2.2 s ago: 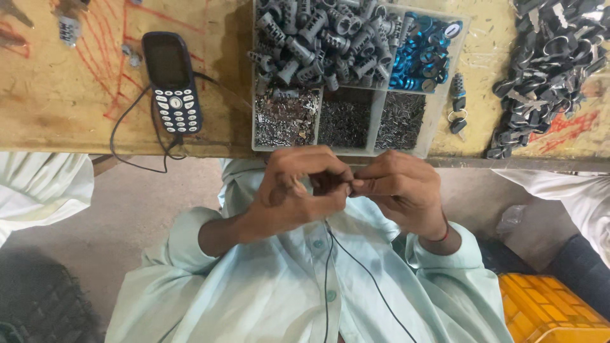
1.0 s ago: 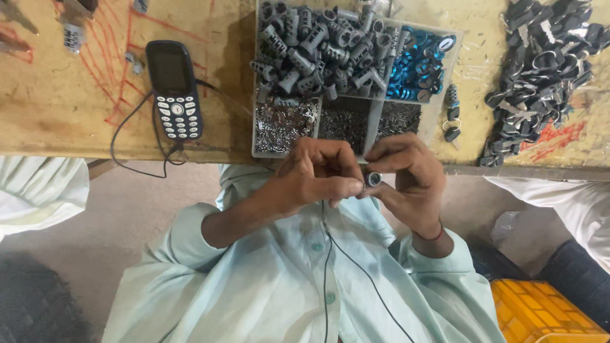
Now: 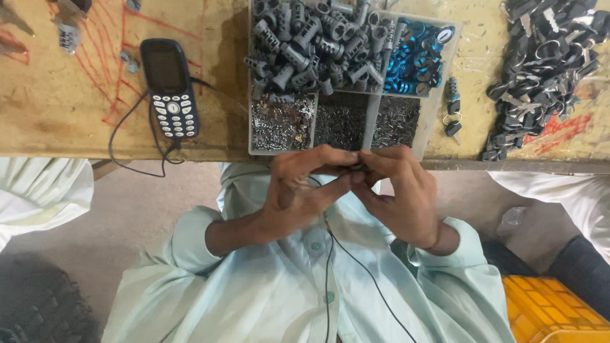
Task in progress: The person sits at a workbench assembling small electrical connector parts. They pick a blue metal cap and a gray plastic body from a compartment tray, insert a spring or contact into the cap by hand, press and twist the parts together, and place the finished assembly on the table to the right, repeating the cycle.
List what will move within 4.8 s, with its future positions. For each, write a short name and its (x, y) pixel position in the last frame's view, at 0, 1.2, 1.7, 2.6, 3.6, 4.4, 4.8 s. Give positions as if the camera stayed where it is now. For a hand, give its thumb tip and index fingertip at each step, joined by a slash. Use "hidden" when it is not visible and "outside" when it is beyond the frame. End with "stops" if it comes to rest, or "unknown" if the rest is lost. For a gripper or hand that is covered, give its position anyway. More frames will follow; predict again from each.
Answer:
gray lock cylinder with blue cap and keys: (453, 107) (453, 107) (453, 107) (372, 152) hidden hidden hidden
gray plastic body: (357, 169) (361, 172) (359, 184) (355, 174) hidden hidden hidden
left hand: (357, 175)/(357, 153) (350, 183)/(347, 183) (360, 193)/(378, 176) (362, 184)/(365, 165) (290, 153)/(288, 144) (338, 149)/(338, 121) (341, 151)/(340, 138)
right hand: (355, 174)/(366, 149) (379, 180)/(371, 178) (366, 191)/(362, 158) (375, 174)/(389, 163) (349, 142)/(356, 132) (363, 135)/(360, 135) (356, 140)/(355, 137)

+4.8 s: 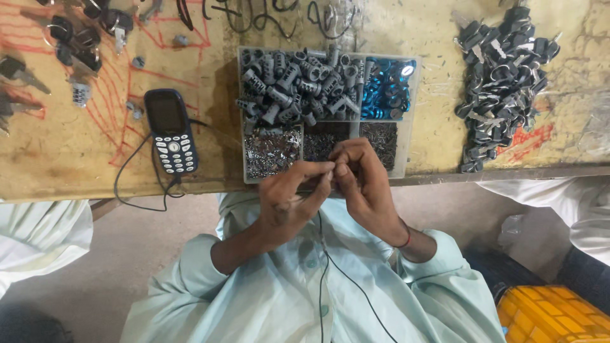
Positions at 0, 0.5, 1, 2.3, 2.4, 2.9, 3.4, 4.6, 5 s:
gray plastic body: hidden hidden hidden hidden hidden hidden (349, 171) (355, 178) (337, 188)
left hand: (330, 175)/(327, 164) (333, 178)/(332, 168) (329, 188)/(330, 183) (340, 188)/(344, 180) (340, 190)/(344, 182) (331, 202)/(335, 194) (337, 180)/(338, 180) (351, 200)/(346, 172) (339, 195)/(341, 186)
right hand: (343, 165)/(342, 162) (344, 173)/(351, 168) (380, 162)/(387, 155) (355, 189)/(356, 187) (354, 188)/(355, 187) (345, 206)/(354, 189) (351, 181)/(354, 160) (347, 183)/(356, 167) (401, 80)/(413, 70)

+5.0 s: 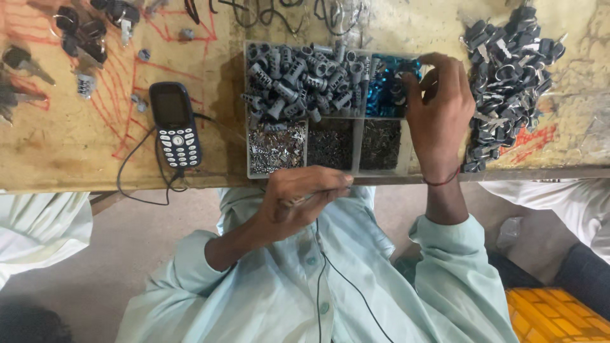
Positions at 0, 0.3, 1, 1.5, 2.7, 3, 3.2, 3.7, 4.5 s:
gray plastic body: (341, 183) (343, 179) (356, 172) (349, 181) (345, 176) (348, 181) (347, 179) (356, 181) hidden
blue metal cap: hidden (420, 91) (369, 175) (355, 179) (355, 179) (358, 183) (357, 182) (362, 184) hidden
pair of black-headed keys on a ring: hidden hidden hidden hidden (485, 108) (467, 100) (461, 105) (369, 177) (361, 206)
left hand: (342, 190)/(345, 181) (343, 185)/(343, 180) (345, 191)/(350, 180) (343, 193)/(347, 188) (347, 184)/(356, 169) (353, 188)/(359, 173) (353, 187)/(358, 173) (348, 189)/(361, 173) (361, 220)/(373, 208)
right hand: (406, 76)/(419, 66) (417, 87)/(426, 84) (381, 178)/(374, 170) (359, 182)/(363, 175) (482, 101)/(490, 96) (455, 99)/(473, 86) (450, 104)/(463, 81) (380, 182)/(381, 170) (377, 213)/(370, 180)

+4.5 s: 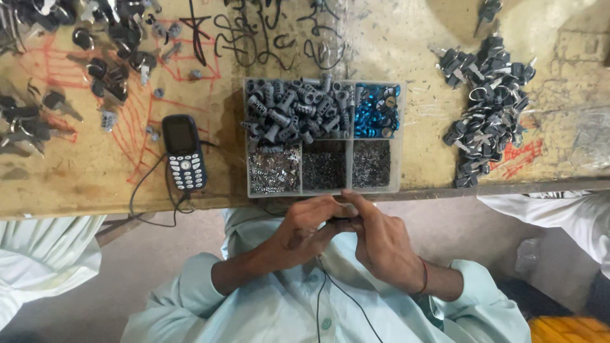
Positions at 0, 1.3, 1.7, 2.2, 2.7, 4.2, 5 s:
pair of black-headed keys on a ring: (349, 219) (411, 158) stops
left hand: (347, 231)/(356, 219) (319, 179)/(320, 170) (327, 185)/(332, 172) (327, 195)/(328, 186) (324, 194)/(326, 188) (317, 197)/(317, 188) (310, 196)/(313, 195)
right hand: (365, 226)/(354, 193) (342, 181)/(341, 180) (342, 181)/(336, 181) (336, 186)/(338, 173) (371, 170)/(376, 163) (336, 198)/(339, 192) (330, 165)/(339, 147)

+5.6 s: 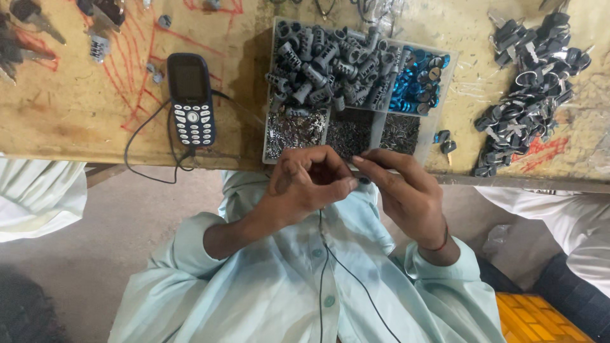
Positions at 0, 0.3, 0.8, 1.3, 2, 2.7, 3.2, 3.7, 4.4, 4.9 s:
gray plastic body: (363, 177) (354, 175) (347, 176) (358, 163) (362, 178) (339, 160) (342, 167) (351, 179) (472, 112) (472, 112)
blue metal cap: hidden hidden hidden (400, 145) (374, 154) (347, 163) (351, 169) (357, 182) (469, 122) (469, 122)
pair of black-headed keys on a ring: hidden hidden hidden hidden hidden (473, 138) (489, 139) (374, 180) (428, 156) (468, 139)
left hand: (354, 183)/(347, 180) (350, 179)/(341, 178) (348, 179)/(352, 170) (342, 178)/(360, 165) (362, 196)/(382, 178) (354, 167)/(367, 149) (357, 173)/(370, 159) (357, 186)/(368, 167) (307, 150)/(300, 151) (309, 157)/(317, 147)
right hand: (369, 178)/(360, 163) (376, 182)/(362, 169) (421, 86)/(431, 80) (408, 143)/(402, 125) (374, 186)/(370, 154) (471, 132)/(488, 117) (498, 142)/(508, 137) (390, 188)/(388, 158) (442, 139)/(442, 132) (357, 152)/(363, 143)

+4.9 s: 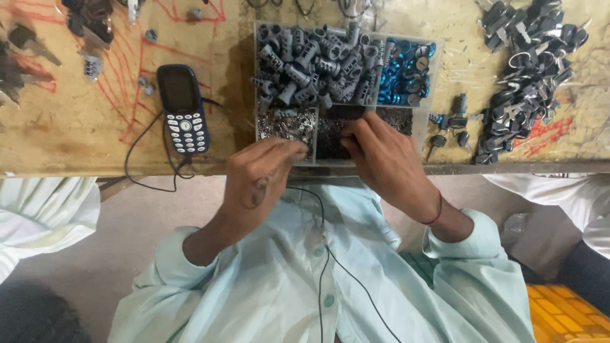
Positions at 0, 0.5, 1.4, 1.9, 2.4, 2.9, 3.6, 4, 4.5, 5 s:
left hand: (297, 154)/(303, 144) (340, 156)/(343, 136) (339, 152)/(349, 138) (342, 159)/(341, 146) (350, 171)/(351, 164) (355, 168)/(355, 162) (354, 173)/(359, 167) (345, 173)/(348, 160) (340, 177)/(343, 176) (345, 177)/(345, 174)
right hand: (347, 146)/(352, 137) (361, 151)/(359, 148) (360, 146)/(349, 149) (352, 155)/(365, 141) (392, 143)/(396, 131) (401, 137)/(402, 130) (369, 181)/(372, 174) (358, 180)/(355, 171) (384, 120)/(368, 97) (367, 171)/(363, 153)

